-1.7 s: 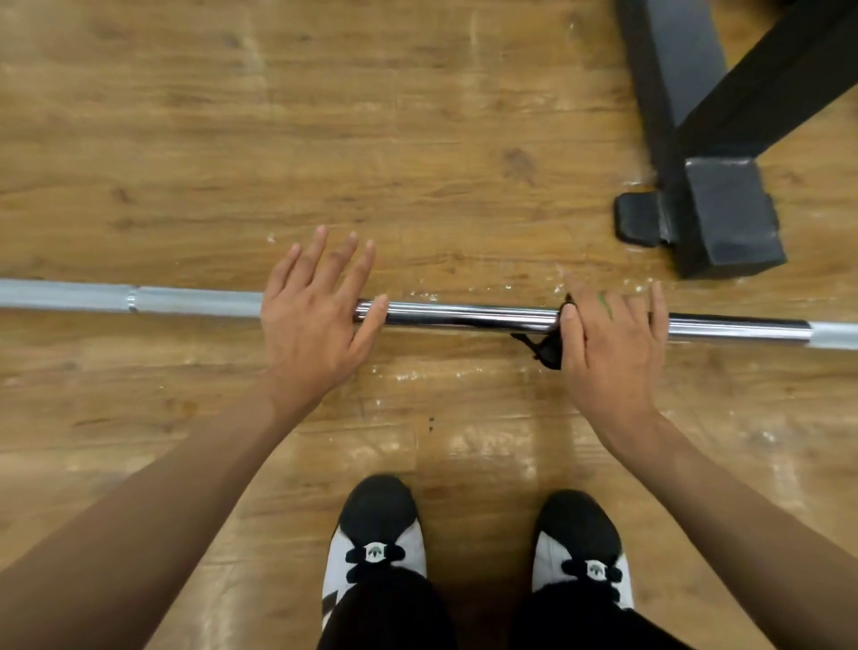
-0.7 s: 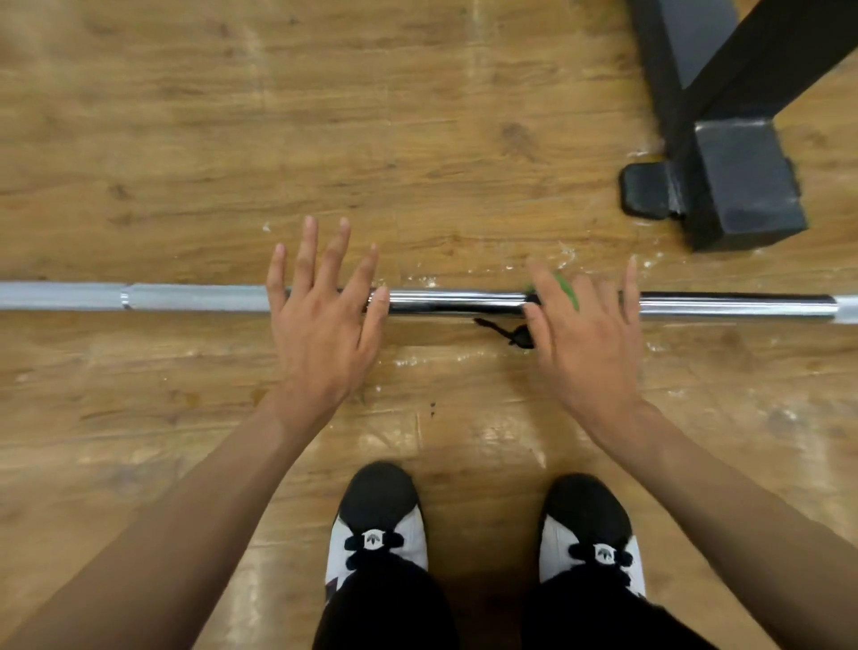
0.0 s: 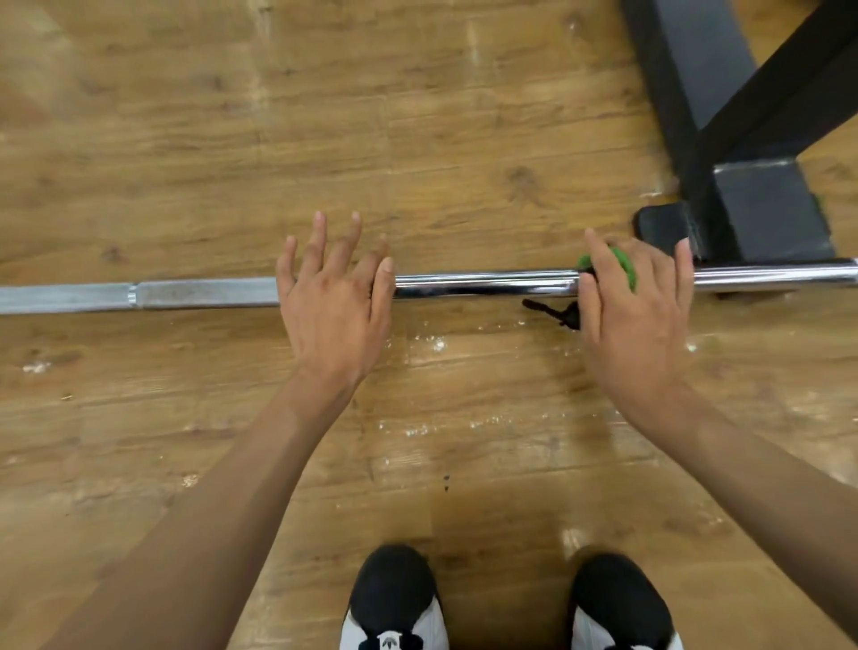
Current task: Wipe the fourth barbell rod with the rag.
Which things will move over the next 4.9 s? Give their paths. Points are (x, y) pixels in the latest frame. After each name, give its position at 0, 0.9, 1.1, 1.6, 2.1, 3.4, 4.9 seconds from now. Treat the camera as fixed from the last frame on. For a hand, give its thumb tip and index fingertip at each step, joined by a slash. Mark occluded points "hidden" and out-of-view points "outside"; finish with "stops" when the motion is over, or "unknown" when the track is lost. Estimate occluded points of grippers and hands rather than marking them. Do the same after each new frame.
chrome barbell with black weight plate: (617, 280) (604, 277) (609, 270) (614, 269) (631, 333) (644, 499) (596, 366)
green rag with black trim: (614, 276) (573, 275) (504, 270) (499, 268) (561, 327) (513, 479) (469, 358)
left hand: (379, 256)/(374, 242) (393, 256)/(372, 225) (393, 250)/(371, 215) (393, 251)/(370, 229) (396, 328)/(370, 289) (312, 466)/(295, 406) (327, 333)/(300, 292)
right hand: (594, 267)/(604, 229) (533, 280)/(544, 238) (466, 278)/(469, 231) (453, 273)/(462, 228) (525, 319)/(532, 305) (485, 485)/(489, 450) (448, 353)/(453, 335)

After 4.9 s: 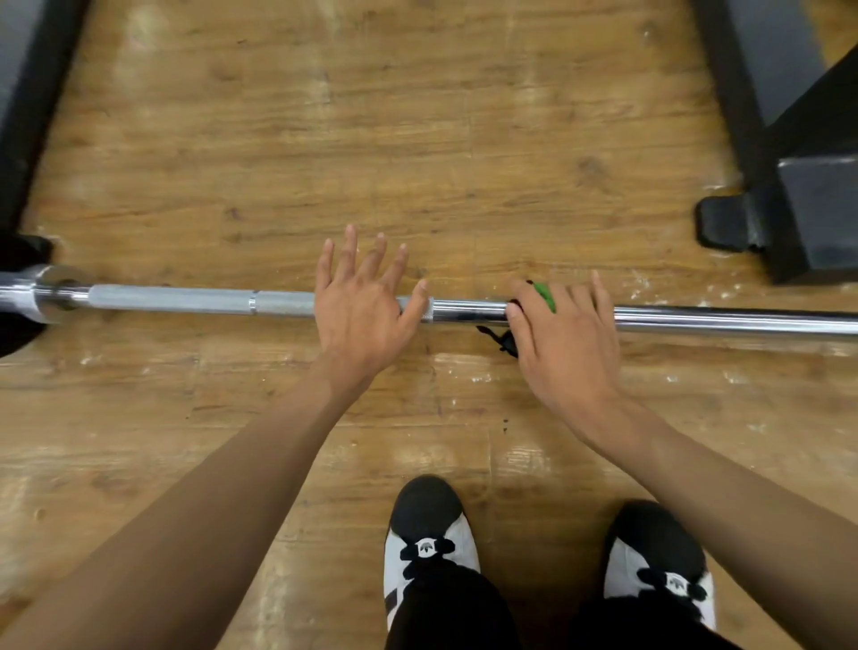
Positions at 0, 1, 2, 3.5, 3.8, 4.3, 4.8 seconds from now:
chrome barbell with black weight plate: (657, 318) (633, 301) (619, 284) (623, 314) (615, 312) (608, 312) (609, 294)
green rag with black trim: (540, 308) (538, 302) (503, 285) (478, 291) (535, 299) (511, 299) (525, 286)
left hand: (422, 278)/(396, 247) (420, 299)/(424, 251) (425, 276)/(420, 226) (416, 288)/(395, 231) (414, 288)/(398, 228) (410, 292)/(405, 245) (405, 273)/(413, 230)
right hand: (525, 300)/(526, 291) (519, 291)/(527, 279) (483, 271)/(493, 265) (457, 278)/(475, 268) (520, 284)/(538, 259) (489, 293)/(509, 263) (511, 283)/(529, 244)

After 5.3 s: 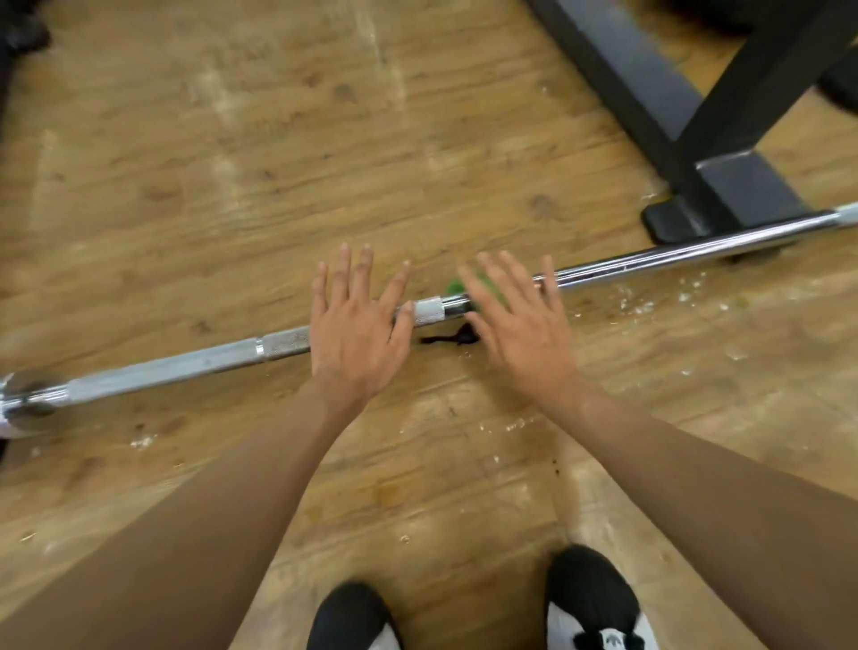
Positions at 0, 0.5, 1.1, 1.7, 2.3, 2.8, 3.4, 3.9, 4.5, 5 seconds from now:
chrome barbell with black weight plate: (641, 260) (616, 255) (610, 246) (600, 233) (621, 256) (663, 318) (711, 429) (727, 445) (706, 402) (674, 365)
green rag with black trim: (483, 295) (511, 278) (525, 264) (522, 252) (477, 297) (495, 350) (526, 457) (534, 476) (603, 413) (496, 388)
left hand: (406, 301)/(399, 266) (405, 291)/(391, 256) (414, 281)/(390, 248) (408, 265)/(385, 232) (417, 298)/(389, 257) (430, 366)/(405, 318) (466, 488)/(436, 422) (470, 511)/(443, 440) (456, 464)/(431, 400) (443, 420)/(419, 364)
right hand: (473, 304)/(470, 262) (493, 278)/(495, 244) (513, 266)/(522, 224) (500, 257)/(511, 219) (453, 286)/(458, 276) (473, 339)/(483, 343) (503, 429)/(510, 428) (510, 451)/(521, 447) (583, 403)/(586, 375) (467, 384)/(475, 363)

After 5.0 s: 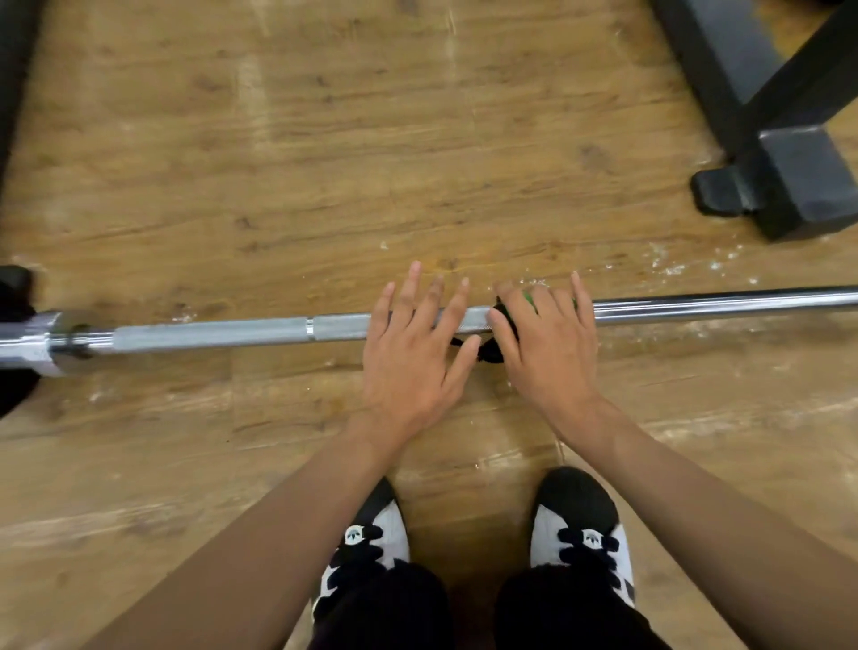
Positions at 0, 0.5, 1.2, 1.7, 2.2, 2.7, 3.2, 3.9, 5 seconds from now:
chrome barbell with black weight plate: (704, 304) (735, 308) (679, 283) (670, 277) (664, 280) (645, 286) (632, 279) (551, 289) (554, 320)
green rag with black trim: (526, 312) (525, 314) (542, 282) (491, 267) (436, 284) (438, 288) (405, 290) (422, 293) (359, 315)
left hand: (475, 329)/(458, 279) (334, 302)/(310, 250) (344, 281)/(318, 236) (348, 274)/(323, 229) (347, 278)/(320, 233) (346, 282)/(318, 243) (339, 273)/(322, 234) (295, 290)/(283, 248) (312, 337)/(277, 286)
right hand: (501, 303)/(509, 289) (502, 306)/(512, 294) (527, 288)/(531, 247) (493, 298)/(481, 258) (445, 304)/(438, 261) (428, 296)/(432, 278) (382, 289)/(380, 262) (406, 289)/(412, 267) (339, 315)/(353, 306)

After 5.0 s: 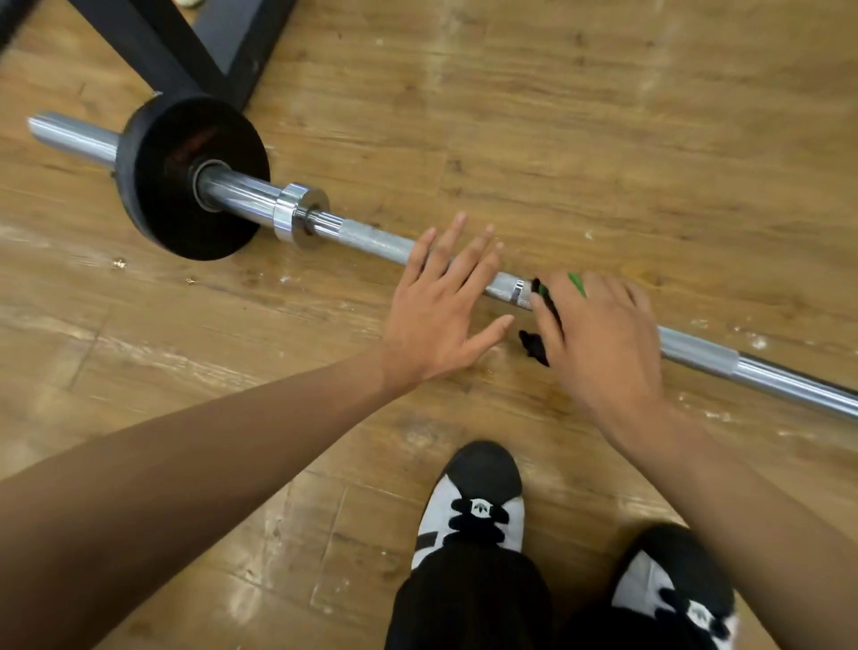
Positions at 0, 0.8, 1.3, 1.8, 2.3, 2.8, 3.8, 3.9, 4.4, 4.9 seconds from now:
chrome barbell with black weight plate: (838, 399) outside outside outside (856, 321) (845, 318) outside outside outside outside
green rag with black trim: (566, 300) (646, 406) (545, 340) (556, 264) (649, 256) (686, 273) (573, 326) (562, 323) (532, 372) (507, 420)
left hand: (508, 303)/(488, 240) (483, 389)/(469, 303) (483, 343)/(477, 271) (518, 267)/(502, 212) (535, 220)/(517, 183) (535, 225)/(514, 186) (507, 312)/(496, 253) (496, 317)/(484, 258) (466, 396)/(463, 317) (438, 408)/(455, 345)
right hand: (549, 293)/(558, 288) (620, 392)/(625, 374) (521, 336)/(530, 313) (537, 262)/(545, 224) (638, 257)/(641, 218) (672, 272)/(679, 239) (557, 330)/(571, 301) (540, 322)/(553, 302) (521, 374)/(531, 368) (493, 418)/(501, 418)

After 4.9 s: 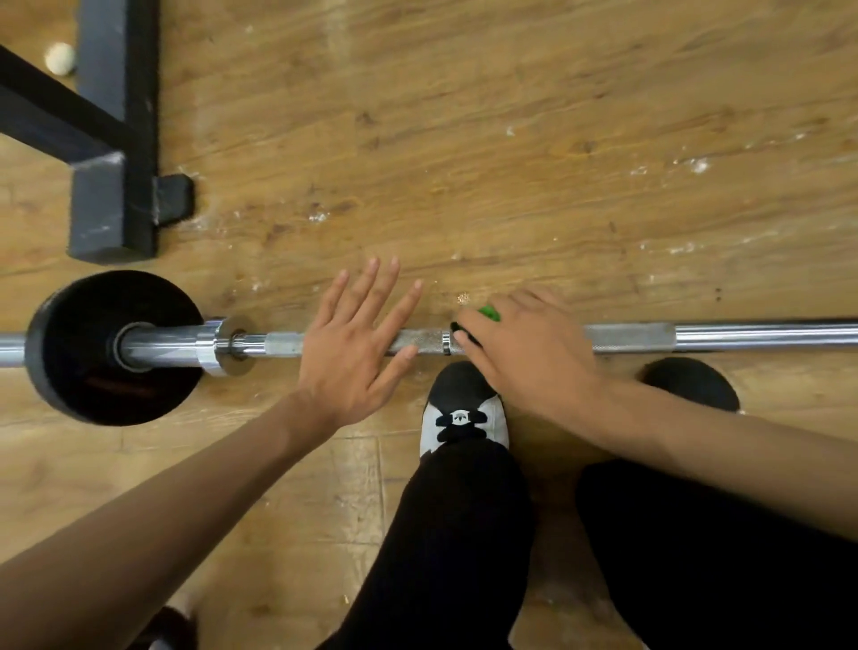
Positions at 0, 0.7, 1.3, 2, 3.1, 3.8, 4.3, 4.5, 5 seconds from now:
chrome barbell with black weight plate: (838, 334) outside outside outside outside outside outside outside outside
green rag with black trim: (483, 323) (468, 355) (596, 349) (536, 329) (635, 264) (690, 214) (531, 217) (595, 213) (619, 208)
left hand: (417, 335)/(414, 277) (425, 369)/(422, 314) (423, 351)/(418, 298) (423, 329)/(417, 278) (426, 264)/(414, 216) (430, 218)/(414, 168) (433, 209)/(421, 157) (430, 209)/(419, 156) (429, 203)/(417, 157)
right hand: (467, 325)/(480, 325) (438, 372)/(447, 356) (565, 358)/(567, 341) (510, 343)/(512, 320) (608, 265)/(613, 246) (659, 208)/(665, 191) (513, 233)/(510, 203) (575, 216)/(577, 193) (599, 209)/(603, 191)

